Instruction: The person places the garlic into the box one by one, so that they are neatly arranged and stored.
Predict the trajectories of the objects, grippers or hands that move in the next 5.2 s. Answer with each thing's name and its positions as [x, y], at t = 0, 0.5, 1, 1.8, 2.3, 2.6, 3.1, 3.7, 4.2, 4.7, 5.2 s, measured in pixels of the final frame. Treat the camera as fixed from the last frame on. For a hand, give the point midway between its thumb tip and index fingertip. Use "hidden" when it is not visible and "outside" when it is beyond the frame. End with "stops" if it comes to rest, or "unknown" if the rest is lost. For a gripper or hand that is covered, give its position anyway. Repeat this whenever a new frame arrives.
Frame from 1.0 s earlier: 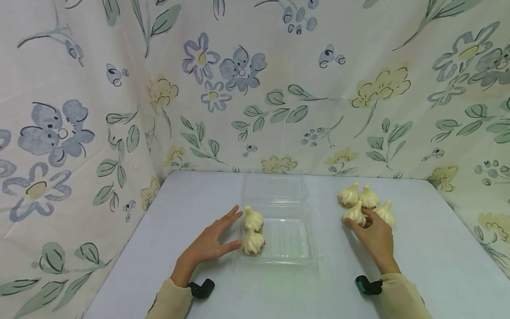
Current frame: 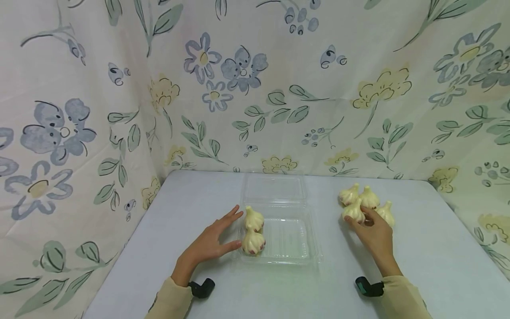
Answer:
garlic bulb: [354, 213] [347, 209] [339, 207] [323, 208] [309, 212] [305, 214] [298, 217] [289, 220] [284, 221] [280, 222] [277, 224]
right hand: [355, 213] [350, 210] [343, 208] [325, 211] [311, 216] [307, 218] [301, 219] [291, 223] [284, 223] [280, 225] [276, 226]

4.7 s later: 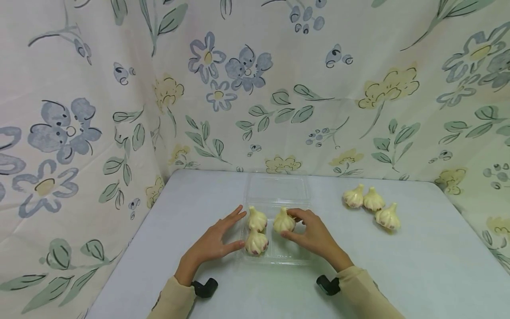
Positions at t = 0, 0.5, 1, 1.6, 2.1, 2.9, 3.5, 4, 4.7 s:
right hand: [283, 225] [280, 227] [278, 226] [277, 227] [276, 224] [276, 223] [277, 222] [282, 221] [291, 216]

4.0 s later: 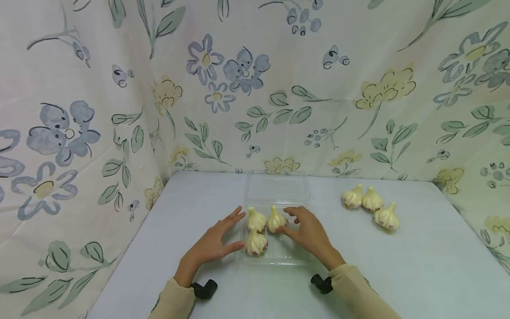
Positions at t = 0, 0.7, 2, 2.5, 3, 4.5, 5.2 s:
right hand: [280, 222] [290, 216] [328, 217] [349, 216] [371, 218] [390, 217] [391, 218]

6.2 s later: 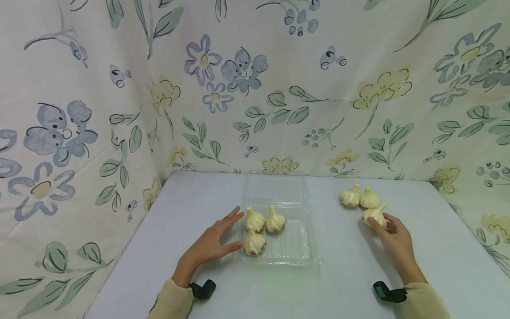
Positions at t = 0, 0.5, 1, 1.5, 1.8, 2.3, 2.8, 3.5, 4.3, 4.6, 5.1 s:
garlic bulb: [375, 216] [360, 216] [349, 212] [333, 211] [327, 211] [311, 214] [296, 223] [286, 231] [282, 240] stops
right hand: [379, 218] [363, 217] [352, 212] [336, 211] [331, 211] [313, 216] [297, 224] [286, 233] [279, 243] stops

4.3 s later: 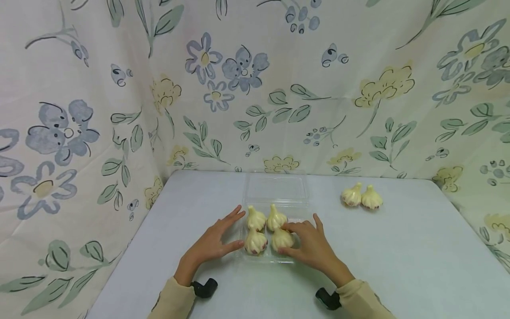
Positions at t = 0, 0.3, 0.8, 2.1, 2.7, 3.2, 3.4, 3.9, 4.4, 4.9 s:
right hand: [280, 242] [279, 242] [279, 242] [279, 242] [280, 239] [288, 229] [290, 229] [302, 224] [309, 222] [324, 218]

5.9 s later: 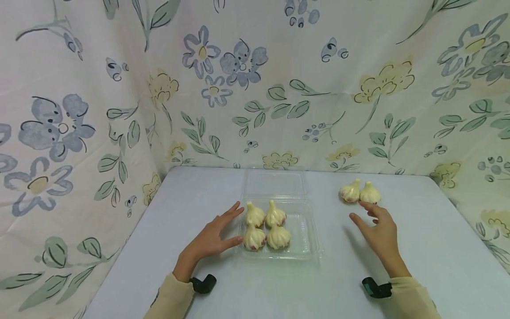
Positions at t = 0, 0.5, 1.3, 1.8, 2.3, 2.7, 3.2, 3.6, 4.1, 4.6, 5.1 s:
right hand: [357, 210] [369, 207] [377, 201] [374, 197] stops

